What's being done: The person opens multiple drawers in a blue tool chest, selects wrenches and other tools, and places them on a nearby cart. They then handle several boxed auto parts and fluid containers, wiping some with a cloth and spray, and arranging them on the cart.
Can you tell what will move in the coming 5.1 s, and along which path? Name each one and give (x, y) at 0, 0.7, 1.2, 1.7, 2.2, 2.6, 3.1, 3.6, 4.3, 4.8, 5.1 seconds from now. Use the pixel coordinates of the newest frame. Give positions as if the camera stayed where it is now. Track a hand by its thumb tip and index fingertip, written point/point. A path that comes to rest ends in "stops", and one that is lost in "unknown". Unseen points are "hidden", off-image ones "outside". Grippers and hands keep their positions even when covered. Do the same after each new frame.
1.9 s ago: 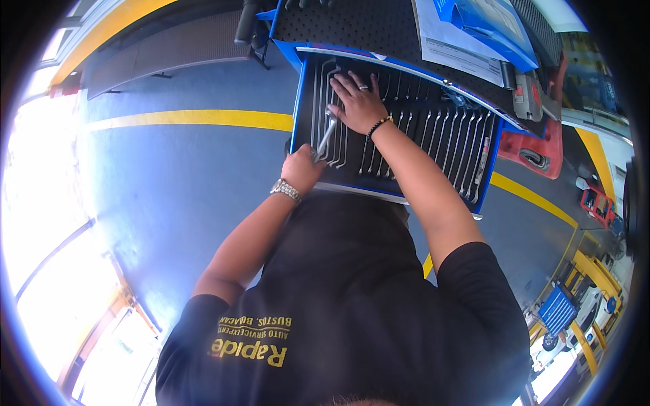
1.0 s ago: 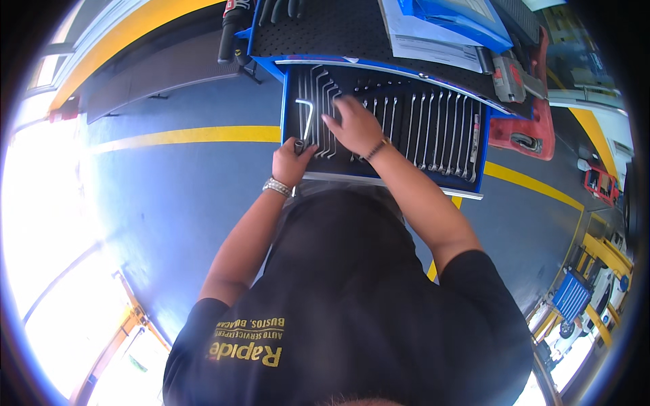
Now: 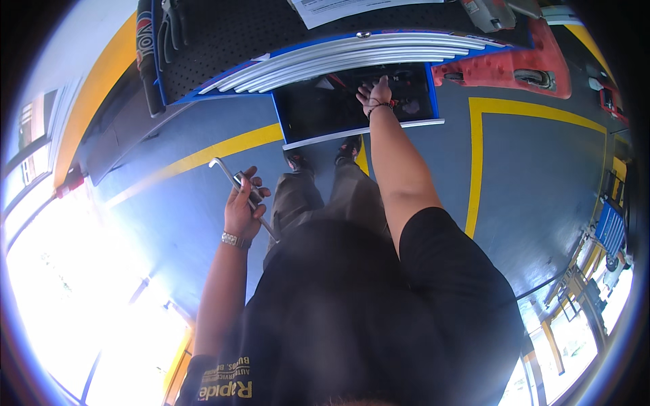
large silver hex key: (242, 193) (298, 143) (299, 119) (314, 135) (274, 190) (278, 188) (284, 205) (267, 183) (279, 189) (283, 196) (280, 191)
blue socket drawer: hidden (349, 103) (337, 120) (345, 116) (351, 102) hidden hidden hidden hidden hidden hidden
blue screwdriver and hammer drawer: hidden hidden hidden hidden hidden (355, 105) (354, 132) (347, 99) hidden hidden hidden
blue pliers drawer: hidden hidden hidden hidden hidden hidden hidden (354, 61) (355, 133) stops
left hand: (242, 176)/(254, 170) (311, 158)/(297, 159) (307, 134)/(289, 130) (312, 142)/(307, 126) (269, 202)/(269, 193) (275, 194)/(274, 188) (280, 210)/(278, 203) (265, 192)/(262, 187) (276, 201)/(273, 194) (279, 209)/(276, 202) (278, 202)/(275, 198)
right hand: (384, 75)/(373, 78) (376, 121)/(368, 127) (365, 167)/(361, 177) (371, 164)/(366, 173) (393, 62)/(371, 57) (388, 131)/(379, 138) (385, 184)/(388, 200) (403, 54)/(376, 49) (401, 188)/(397, 204) (395, 84)/(420, 89) (402, 88)/(414, 88)

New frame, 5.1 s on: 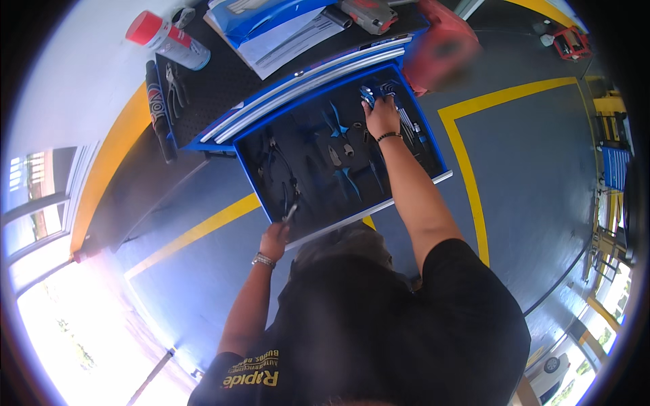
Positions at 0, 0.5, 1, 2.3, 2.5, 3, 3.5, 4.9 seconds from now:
large silver hex key: (287, 217) (158, 288) (142, 343) (250, 277) (249, 285) (223, 276) (224, 258) hidden
hex key set in blue holder: (370, 99) (302, 261) (275, 290) (274, 275) (268, 282) (262, 275) (264, 262) (379, 100)
left hand: (287, 226)/(284, 224) (132, 287)/(156, 280) (124, 343)/(150, 343) (230, 291)/(228, 255) (254, 287)/(242, 273) (229, 276)/(214, 269) (218, 265)/(230, 253) (291, 248)/(270, 228)
right hand: (364, 105)/(376, 102) (297, 287)/(292, 270) (275, 315)/(269, 295) (269, 298)/(274, 270) (264, 302)/(264, 275) (262, 304)/(270, 282) (260, 280)/(260, 253) (379, 104)/(379, 96)

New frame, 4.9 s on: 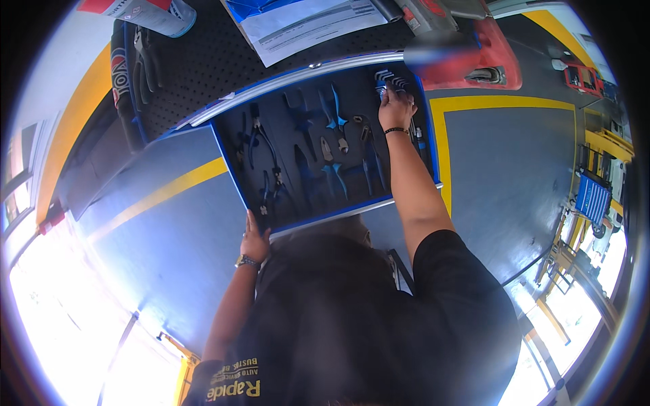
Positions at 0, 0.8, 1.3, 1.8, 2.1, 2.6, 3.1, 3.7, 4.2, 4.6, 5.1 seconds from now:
blue pliers drawer: (327, 147) (327, 144) (327, 136) (327, 123) (327, 124) (322, 138) (327, 146) stops
slip-joint pliers with dark handles: (142, 59) (142, 59) (142, 59) (142, 59) (142, 59) (156, 36) (273, 197) (306, 164) (309, 171) stops
long-nose pliers with dark teal handles: (152, 57) (152, 57) (152, 57) (152, 57) (152, 57) (165, 34) (286, 191) (381, 163) (363, 155) (323, 119) (309, 114)
left hand: (268, 230)/(246, 209) (269, 225)/(243, 198) (264, 213)/(235, 190) (257, 189)/(257, 202) (247, 188)/(229, 182) (184, 50)/(153, 44) (291, 197)/(292, 190) (329, 192)/(303, 165) (308, 183)/(306, 147) (311, 186)/(311, 152) (293, 212)/(279, 192)
right hand: (384, 92)/(385, 83) (400, 93)/(415, 79) (393, 92)/(435, 86) (382, 153)/(380, 166) (380, 157)/(375, 171) (328, 197)/(337, 197) (300, 188)/(280, 172) (386, 173)/(388, 161) (361, 169)/(369, 158) (312, 132)/(335, 121) (305, 118)/(316, 95)

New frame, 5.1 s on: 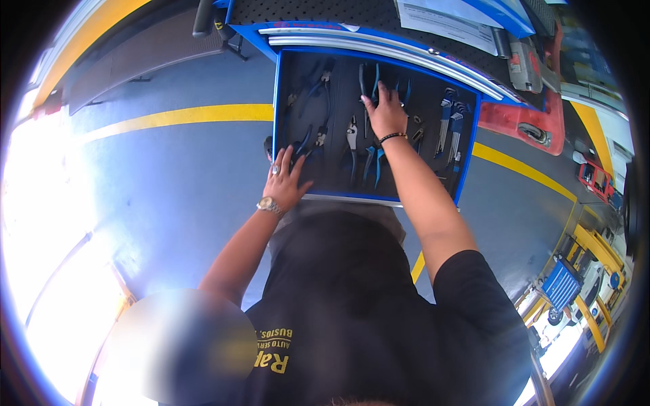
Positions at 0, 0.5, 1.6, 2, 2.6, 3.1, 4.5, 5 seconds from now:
blue pliers drawer: (371, 130) (371, 130) (371, 130) (372, 125) (376, 132) (380, 97) hidden hidden
left hand: (310, 180)/(305, 155) (304, 184)/(303, 162) (307, 183)/(306, 160) (307, 182)/(305, 159) (303, 179)/(301, 155) (307, 128)/(297, 104) (345, 211)/(344, 203) (340, 321)/(343, 315)
right hand: (363, 97)/(381, 82) (363, 98)/(375, 82) (370, 111)/(386, 65) (369, 109)/(373, 74) (362, 109)/(363, 79) (403, 192)/(405, 187) (313, 329)/(306, 326) (314, 337)/(312, 331)

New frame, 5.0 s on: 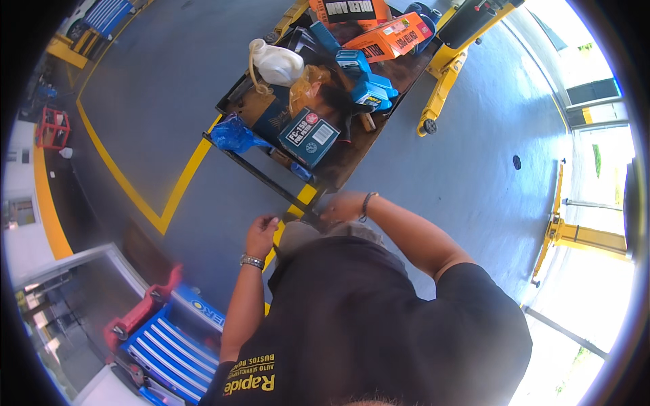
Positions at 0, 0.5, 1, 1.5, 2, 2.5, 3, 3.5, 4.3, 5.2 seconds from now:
wooden-handled ball-peen hammer: (364, 118) hidden hidden hidden (342, 87) (360, 77) (390, 44) (389, 84) (243, 405) (196, 362)
orange plastic bag: (308, 89) (308, 89) (308, 89) (308, 89) (308, 95) (340, 87) (379, 80) (393, 134) (267, 368) (240, 350)
silver combination wrench: hidden hidden hidden hidden hidden (385, 92) (399, 93) (405, 82) (236, 317) (204, 276)
orange Center Post box: (391, 39) (391, 39) (391, 39) (388, 48) (386, 53) (390, 48) (390, 48) (390, 48) (390, 48) hidden
small blue parts box: (374, 92) (374, 92) (374, 92) (368, 87) (361, 87) (368, 68) (387, 82) (387, 82) hidden hidden
left hand: (277, 222)/(275, 217) (379, 172)/(375, 160) (371, 107)/(329, 94) (351, 118)/(332, 89) (351, 121)/(321, 96) (363, 102)/(350, 107) (379, 109)/(360, 111) (400, 216)/(365, 190) (295, 361)/(277, 352) (234, 342)/(228, 339)
right hand: (326, 213)/(332, 207) (355, 132)/(366, 123) (387, 126)/(379, 119) (374, 116)/(370, 107) (367, 112)/(362, 108) (391, 102)/(394, 96) (411, 92)/(410, 87) (424, 65)/(421, 64) (224, 302)/(226, 297) (201, 273)/(202, 268)

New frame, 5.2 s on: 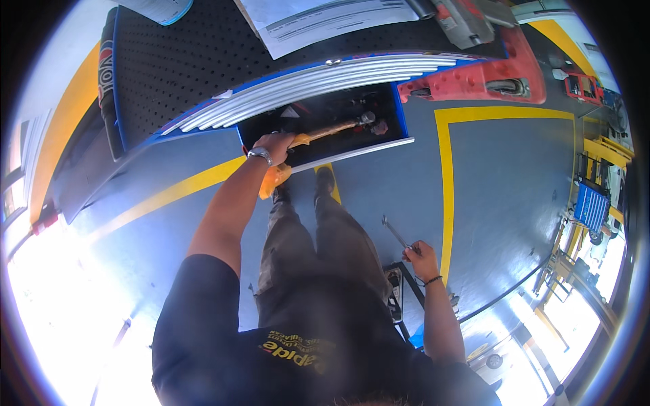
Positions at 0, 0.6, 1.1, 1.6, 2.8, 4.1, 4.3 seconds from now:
blue wrench drawer: hidden hidden hidden (310, 85) (337, 196) (337, 196) (329, 200)
wooden-handled ball-peen hammer: (323, 132) (305, 137) (305, 137) (305, 137) hidden hidden hidden
orange plastic bag: (276, 175) (275, 151) (284, 125) (284, 107) (201, 172) (218, 211) (226, 203)
silver combination wrench: (399, 235) (392, 226) (407, 226) (429, 220) (293, 244) (367, 162) (366, 158)
left hand: (286, 152)/(293, 139) (277, 165)/(273, 159) (256, 113)/(263, 111) (231, 103)/(237, 98) (185, 194)/(188, 181) (218, 230)/(218, 229) (241, 227)/(233, 229)
right hand: (407, 249)/(409, 251) (403, 240)/(405, 241) (419, 237)/(417, 241) (445, 229)/(442, 235) (362, 247)/(355, 258) (369, 218)/(358, 193) (366, 217)/(357, 186)

